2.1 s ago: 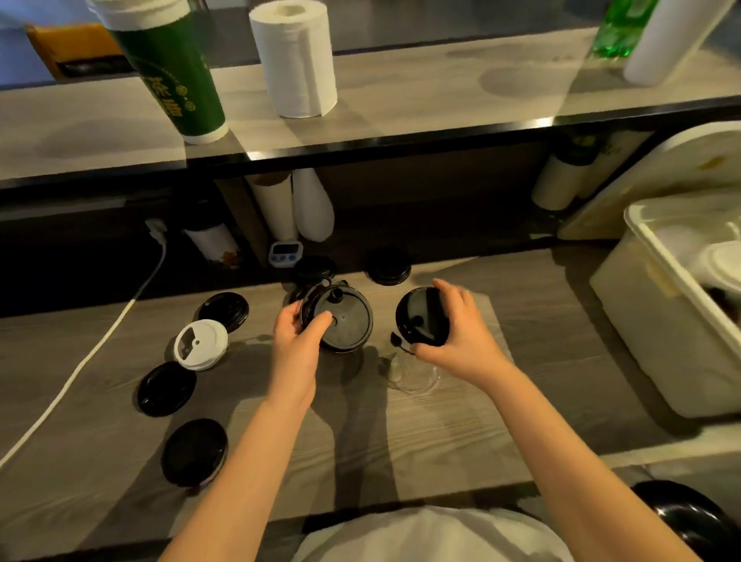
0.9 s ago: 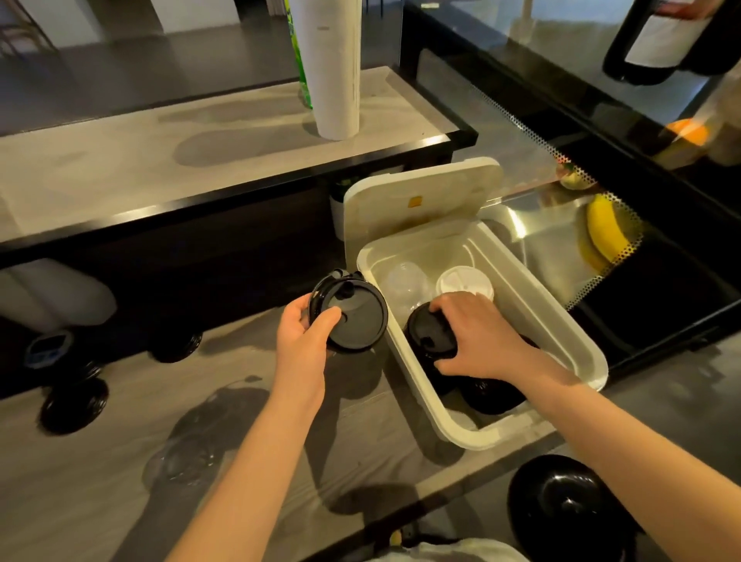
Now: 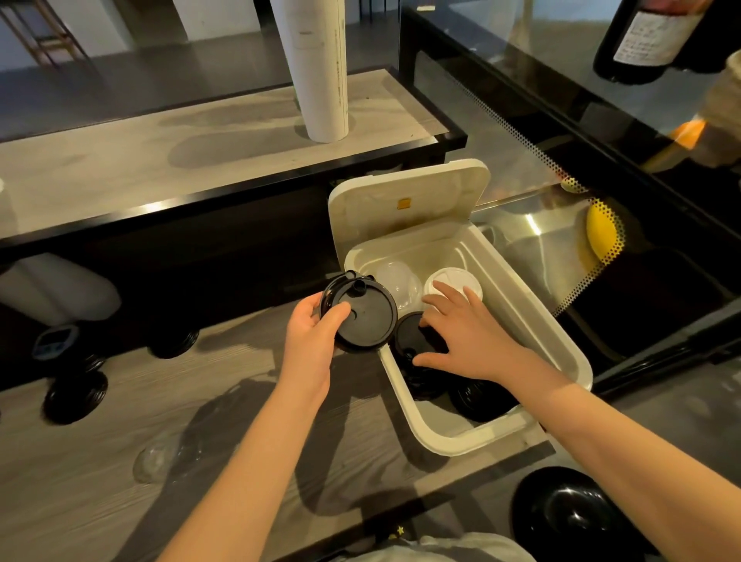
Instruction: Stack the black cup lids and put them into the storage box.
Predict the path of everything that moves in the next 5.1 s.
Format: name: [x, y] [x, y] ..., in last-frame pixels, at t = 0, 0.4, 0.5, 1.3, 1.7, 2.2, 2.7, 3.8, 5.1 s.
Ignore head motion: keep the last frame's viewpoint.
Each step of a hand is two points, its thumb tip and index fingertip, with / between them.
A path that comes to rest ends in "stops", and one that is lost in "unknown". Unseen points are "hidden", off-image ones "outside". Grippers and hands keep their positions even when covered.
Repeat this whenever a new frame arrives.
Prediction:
stack of black cup lids: [361, 312] [414, 309] [419, 310] [414, 336] [417, 339] [413, 336] [413, 336] hidden hidden
stack of black cup lids: [417, 341] [423, 365] [423, 365] hidden hidden hidden hidden hidden hidden
black cup lid: [75, 396] [75, 396] [75, 396] [75, 396] [75, 396] [75, 396] [75, 396] [63, 401] outside
left hand: [348, 305]/[343, 290] [403, 290]/[411, 286] [414, 293]/[423, 290] [373, 335]/[366, 291] [371, 338]/[367, 292] [357, 332]/[356, 287] [162, 394]/[162, 350] outside outside
right hand: [412, 355]/[417, 320] [411, 353]/[410, 259] [415, 348]/[413, 261] [411, 367]/[404, 315] [413, 364]/[417, 323] [402, 323]/[404, 293] [221, 374]/[225, 326] [41, 460]/[44, 409] outside

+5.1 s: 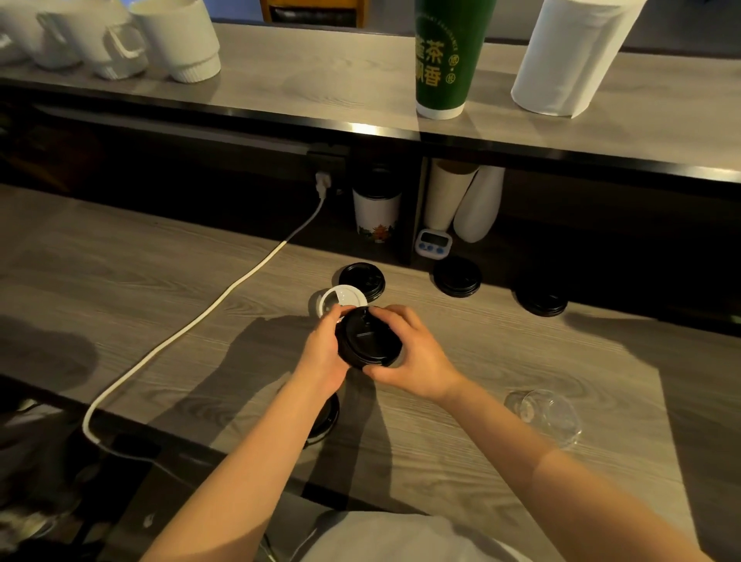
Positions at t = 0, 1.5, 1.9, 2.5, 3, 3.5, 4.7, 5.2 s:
black cup lid: [369, 337] [382, 306] [388, 314] hidden hidden hidden hidden hidden
black cup lid: [456, 276] [437, 315] [423, 297] [423, 317] [467, 303] [455, 291] hidden hidden
black cup lid: [542, 298] [542, 298] [542, 298] [542, 298] [542, 298] [541, 292] [613, 373] [529, 365]
left hand: [347, 309]/[362, 309] [377, 300]/[365, 284] [382, 304]/[378, 293] [411, 313]/[419, 296] [461, 302]/[456, 284] [453, 284]/[450, 271] [579, 336]/[611, 348] [526, 357]/[525, 343]
right hand: [362, 371]/[369, 308] [429, 340]/[442, 324] [407, 312]/[426, 280] [411, 349]/[423, 297] [536, 328]/[546, 309] [519, 306]/[561, 294] [611, 407]/[655, 354] [555, 422]/[602, 367]

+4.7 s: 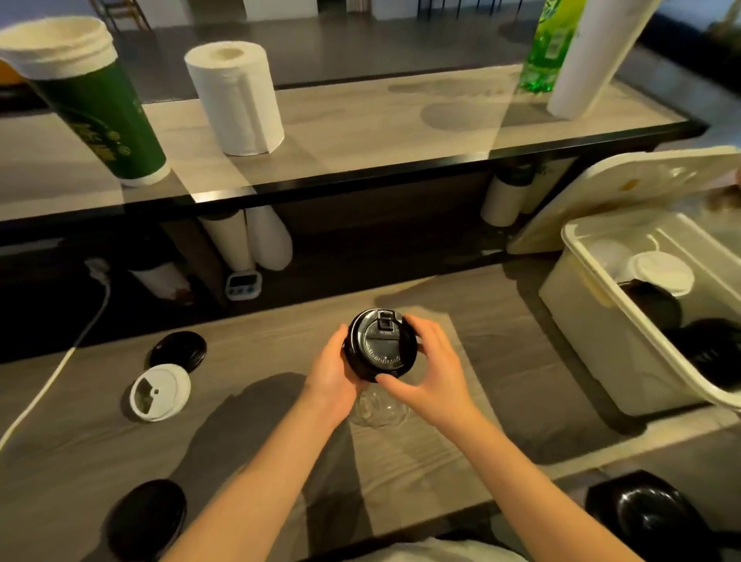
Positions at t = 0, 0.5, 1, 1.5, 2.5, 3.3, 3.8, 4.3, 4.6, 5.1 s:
black cup lid: [382, 343] [323, 370] [272, 404] [313, 377] [584, 252] [596, 254] [720, 235] outside outside outside
clear plastic dome lid: [380, 404] [380, 404] [376, 400] [391, 363] [657, 235] [611, 254] [613, 257] stops
left hand: [349, 326]/[376, 324] [314, 363]/[313, 351] [265, 392]/[256, 379] [309, 365]/[301, 355] [559, 245]/[544, 240] [573, 245]/[547, 244] [672, 230]/[656, 223] [726, 300]/[689, 275] [687, 333]/[672, 298] [688, 329]/[673, 298]
right hand: [376, 375]/[398, 316] [359, 405]/[380, 341] [370, 425]/[368, 383] [369, 378]/[384, 333] [640, 249]/[668, 211] [604, 272]/[609, 245] [697, 240]/[674, 214] outside outside/[718, 310] outside/[716, 283]

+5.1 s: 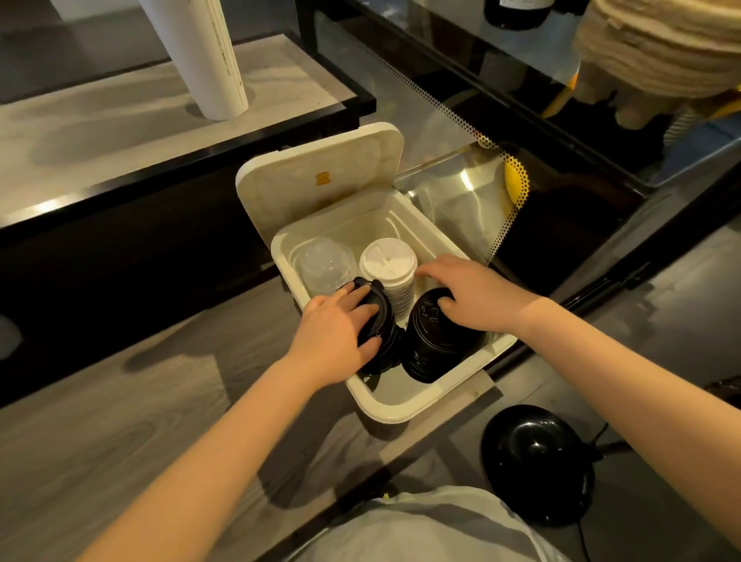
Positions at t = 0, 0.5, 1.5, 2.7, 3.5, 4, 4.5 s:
left hand: [383, 330]/[380, 294] [381, 333]/[379, 296] [287, 307]/[284, 274] outside outside outside outside
right hand: [438, 296]/[411, 269] [417, 332]/[425, 286] [329, 283]/[339, 252] outside outside outside outside

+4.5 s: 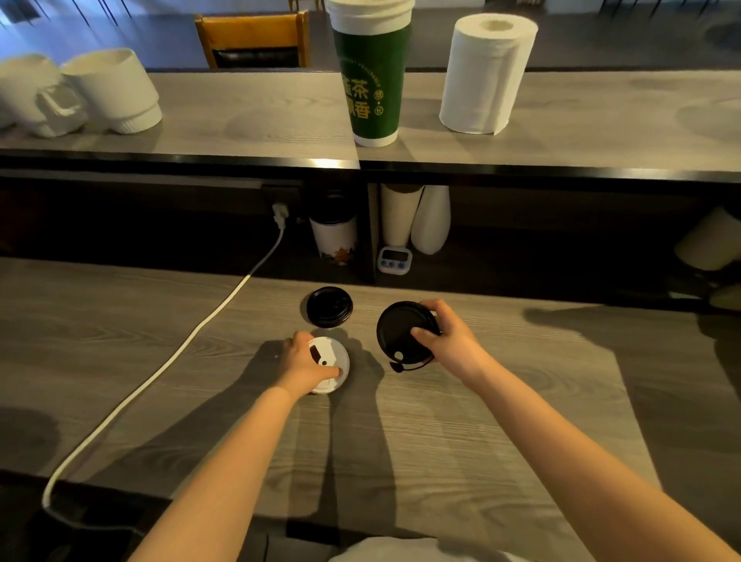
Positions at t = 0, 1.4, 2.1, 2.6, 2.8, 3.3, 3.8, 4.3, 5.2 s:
black cup lid with stopper: [408, 334] outside outside outside stops
white cup lid: [325, 364] outside outside outside outside outside outside outside outside
left hand: [337, 376]/[313, 344] outside outside outside outside outside outside outside [474, 339]/[456, 316]
right hand: [413, 328]/[414, 307] outside outside outside outside outside outside outside [568, 339]/[558, 315]

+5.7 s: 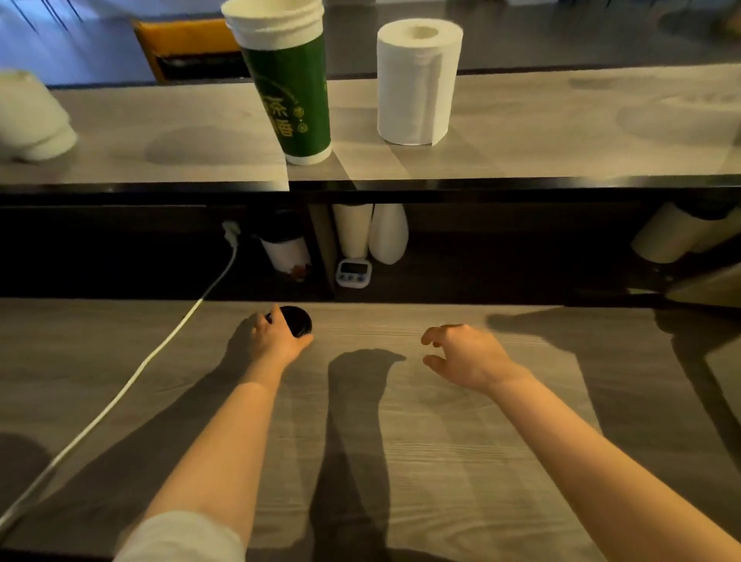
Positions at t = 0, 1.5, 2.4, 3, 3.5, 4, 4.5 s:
black cup lid: [291, 322] outside outside outside outside outside outside
white storage box lid: [712, 287] [712, 287] [712, 287] [712, 287] [712, 287] [712, 287] [722, 248]
left hand: [310, 335]/[271, 306] outside outside outside outside outside outside
right hand: [419, 351]/[417, 332] outside outside outside outside outside outside

